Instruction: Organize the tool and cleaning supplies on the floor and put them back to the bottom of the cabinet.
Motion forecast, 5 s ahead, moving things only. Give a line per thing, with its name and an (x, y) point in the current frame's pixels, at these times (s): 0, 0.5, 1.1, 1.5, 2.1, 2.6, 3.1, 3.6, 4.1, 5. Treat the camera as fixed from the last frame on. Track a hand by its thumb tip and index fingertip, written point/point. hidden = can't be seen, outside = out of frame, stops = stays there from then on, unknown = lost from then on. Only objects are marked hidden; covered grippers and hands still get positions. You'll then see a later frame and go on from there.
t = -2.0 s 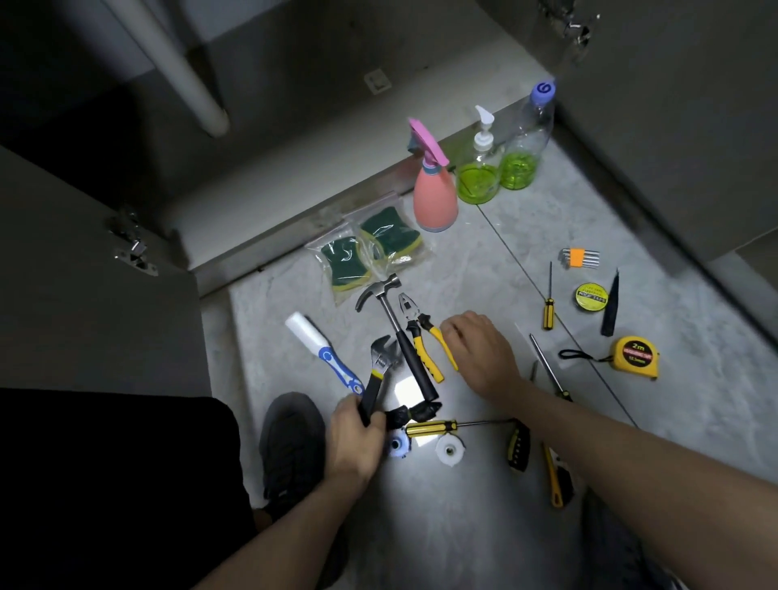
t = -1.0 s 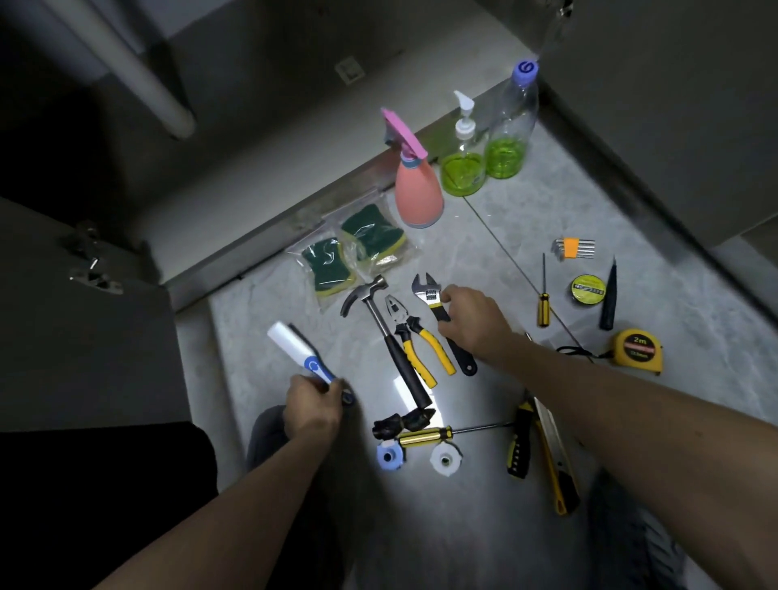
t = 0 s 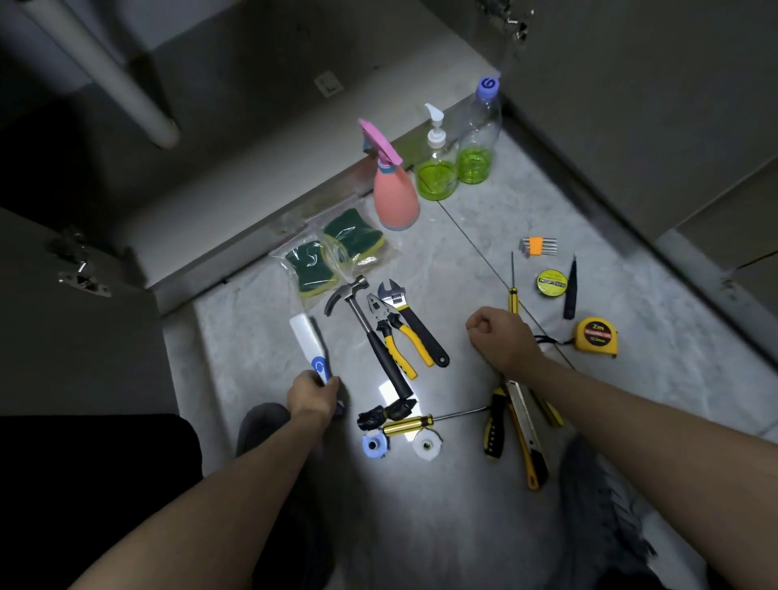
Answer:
blue and white brush: (319, 362) (288, 299) (279, 299) (279, 291) stops
yellow striped screwdriver: (429, 420) (429, 420) (429, 420) (429, 420) (427, 422) (428, 422) (457, 441) (470, 362) (435, 312) (441, 323)
black plastic connector: (387, 414) (387, 414) (387, 414) (387, 414) (390, 415) (389, 421) (387, 433) (385, 431) (380, 416) (375, 417)
bagged green and yellow sponge: (309, 268) (297, 241) (313, 264) stops
left hand: (334, 380)/(330, 386) (289, 320)/(300, 325) (277, 319)/(290, 321) (292, 308)/(292, 307) (392, 450)/(388, 423) (388, 452)/(389, 434) (385, 468)/(386, 450) (391, 439)/(383, 422) (386, 419)/(379, 419) (395, 477)/(383, 444)
right hand: (476, 332)/(470, 330) (492, 358)/(488, 363) (475, 360)/(470, 362) (485, 365)/(489, 367) (475, 433)/(465, 415) (439, 417)/(441, 408) (454, 429)/(457, 423) (461, 350)/(466, 315) (435, 317)/(433, 302) (486, 428)/(508, 411)

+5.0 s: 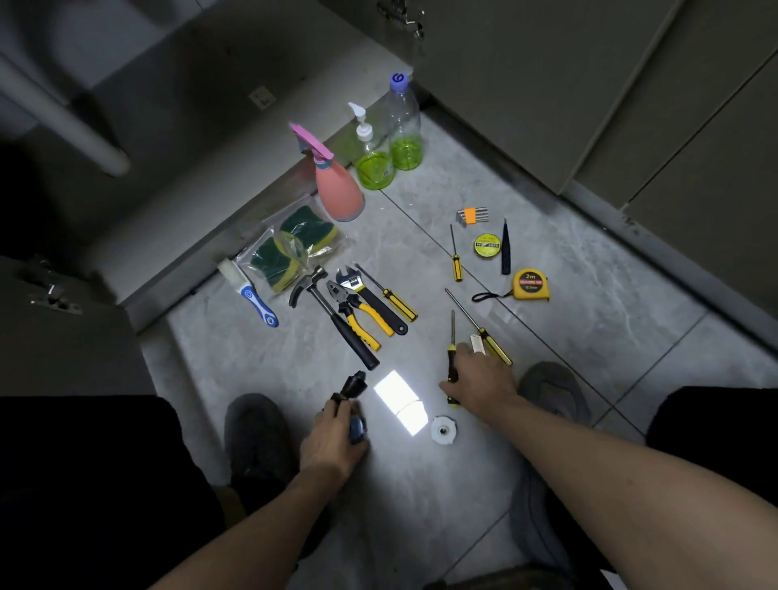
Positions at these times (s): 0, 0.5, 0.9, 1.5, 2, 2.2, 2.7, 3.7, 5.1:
black-handled screwdriver: (452, 360) (437, 327) (403, 281) (407, 286) stops
small yellow screwdriver: (456, 259) (456, 259) (456, 259) (455, 261) (428, 275) stops
long yellow striped screwdriver: (483, 332) (483, 332) (482, 333) (481, 333) (484, 310) (468, 288) (440, 264) (429, 266) (429, 266)
yellow tape measure: (530, 285) (530, 285) (530, 285) (530, 285) (530, 285) (530, 285) (530, 285) (527, 283) (473, 260)
tape roll with yellow-green label: (487, 246) (487, 246) (487, 246) (487, 246) (487, 246) (487, 246) (487, 246) (494, 246) (459, 245)
left hand: (369, 437)/(356, 411) (384, 413)/(375, 401) (380, 316)/(375, 320) (445, 260)/(465, 246) (418, 270)/(436, 268) (420, 276)/(437, 275) (392, 272)/(415, 262) (498, 254)/(508, 237) (456, 213)/(456, 212)
right hand: (444, 380)/(462, 363) (434, 356)/(442, 347) (420, 298)/(420, 298) (485, 344)/(488, 332) (490, 326)/(492, 318) (474, 298)/(478, 293) (447, 273)/(451, 268) (503, 286)/(540, 267) (467, 257)/(479, 257)

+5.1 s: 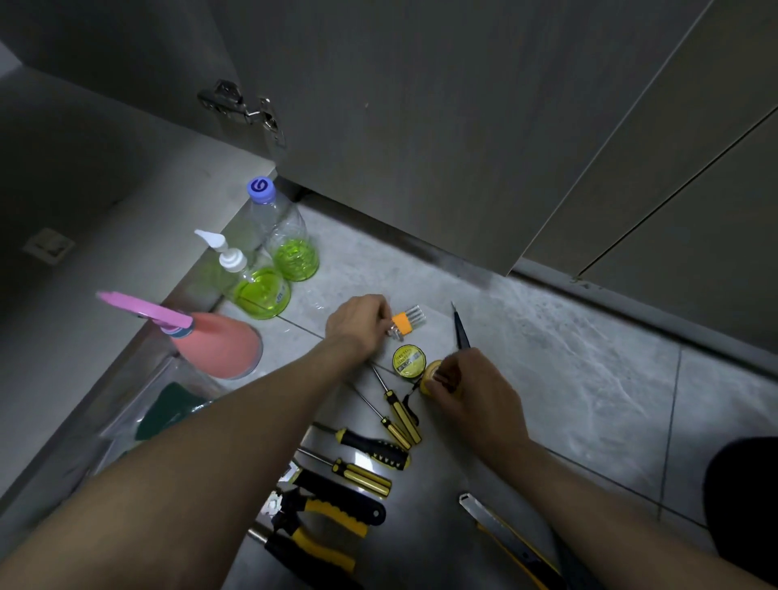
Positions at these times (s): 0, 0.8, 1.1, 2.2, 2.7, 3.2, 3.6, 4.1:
hex key set in orange holder: (402, 322) (385, 330) (373, 337) (364, 346) stops
black tweezers: (461, 332) (461, 332) (461, 332) (448, 334) (413, 325) stops
left hand: (388, 320)/(387, 318) (378, 332)/(368, 333) (361, 339)/(355, 339) (347, 351)/(346, 354) (331, 370)/(337, 370) outside outside outside
right hand: (429, 383)/(444, 379) (402, 413)/(403, 408) (396, 414)/(396, 409) (459, 359)/(457, 346) (434, 334)/(430, 316) (457, 513)/(475, 480) outside/(507, 533) outside

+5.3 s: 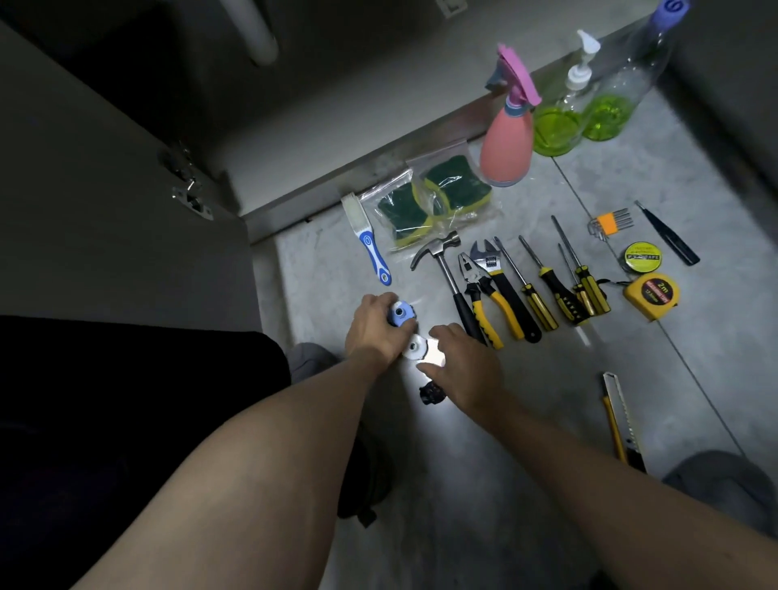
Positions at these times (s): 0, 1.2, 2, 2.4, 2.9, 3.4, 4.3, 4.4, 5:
blue round fitting: (402, 314) (390, 329) stops
white round fitting: (415, 347) (402, 355) (397, 357) stops
black plastic connector: (433, 392) (471, 376) (473, 339) (445, 301) (345, 277) (344, 263) (368, 314) (368, 314) hidden
yellow utility knife: (624, 426) (624, 426) (613, 419) (608, 415) (434, 328) (423, 326) (431, 330) stops
left hand: (414, 320)/(400, 300) (408, 366)/(405, 345) (457, 330)/(454, 333) (432, 315)/(434, 316) (355, 295)/(352, 301) (355, 280)/(340, 287) (554, 143)/(552, 151) (592, 121)/(582, 135) (527, 127)/(511, 124)
right hand: (419, 365)/(431, 338) (473, 383)/(484, 393) (546, 363)/(559, 346) (596, 404)/(611, 414) (423, 324)/(441, 316) (414, 324)/(429, 304) (772, 166)/(765, 166) outside (689, 70)/(687, 69)

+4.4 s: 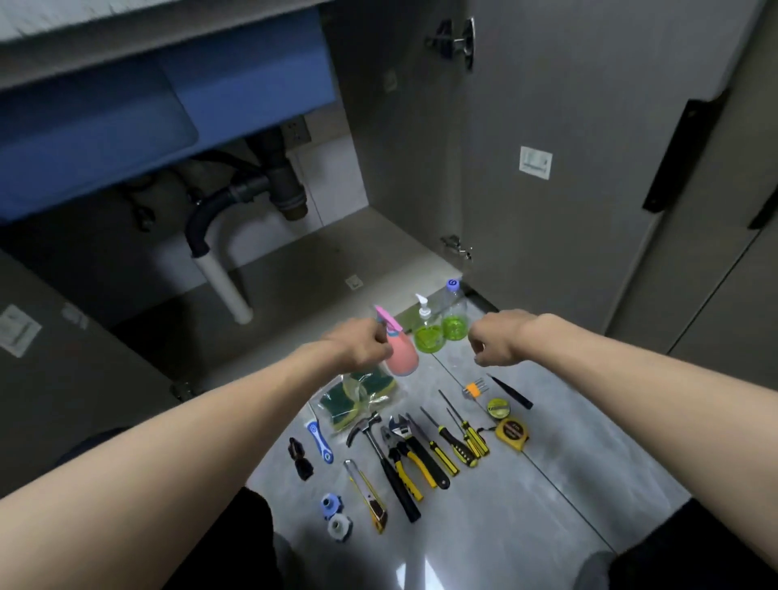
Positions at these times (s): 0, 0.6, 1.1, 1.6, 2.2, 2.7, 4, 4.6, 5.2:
pink spray bottle: (400, 349) (400, 349) (400, 349) (400, 346) (379, 302) (371, 283) (392, 240) (397, 234) (396, 231)
pump bottle of green soap: (428, 332) (428, 332) (428, 332) (425, 328) (424, 299) (407, 273) (417, 258) (414, 252) (415, 251)
left hand: (385, 349)/(384, 354) (379, 348)/(372, 347) (387, 339)/(383, 326) (402, 335)/(391, 330) (376, 280)/(372, 276) (369, 263)/(365, 259) (393, 245)/(389, 233) (396, 239)/(395, 227) (414, 265)/(401, 251)
right hand: (481, 354)/(484, 353) (435, 320)/(441, 317) (426, 309)/(430, 302) (423, 303)/(425, 301) (410, 258)/(415, 263) (400, 244)/(406, 241) (407, 262)/(427, 241) (403, 255)/(427, 241) (435, 295)/(455, 274)

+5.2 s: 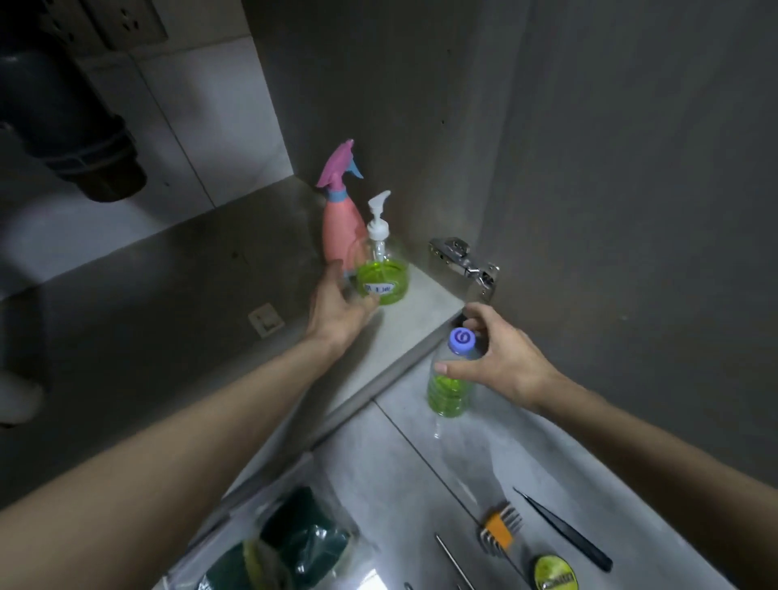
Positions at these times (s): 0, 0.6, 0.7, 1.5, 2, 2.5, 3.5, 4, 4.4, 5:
clear bottle with blue cap: (453, 375) (447, 287) (430, 273) (418, 267) stops
bagged green and yellow sponge: (237, 569) (237, 569) (237, 569) (237, 569) (237, 569) outside (199, 501) (251, 398) (258, 393) (308, 294)
bagged green and yellow sponge: (306, 533) (306, 533) (306, 533) (306, 533) (306, 533) (295, 526) (330, 360) (346, 350) (349, 325) (367, 331)
left hand: (382, 294)/(354, 265) (399, 273)/(376, 237) (400, 271)/(375, 234) (323, 348)/(325, 342) (224, 588)/(238, 587) outside/(229, 576) (198, 514)/(179, 474) (251, 434)/(237, 372) (254, 424)/(252, 375) (291, 313)/(304, 275)
right hand: (434, 371)/(460, 312) (426, 291)/(460, 247) (410, 277)/(443, 239) (404, 378)/(413, 375) (325, 488)/(333, 489) (277, 569)/(316, 507) (311, 391)/(333, 359) (359, 372)/(358, 346) (376, 355)/(362, 315) (384, 373)/(377, 332)

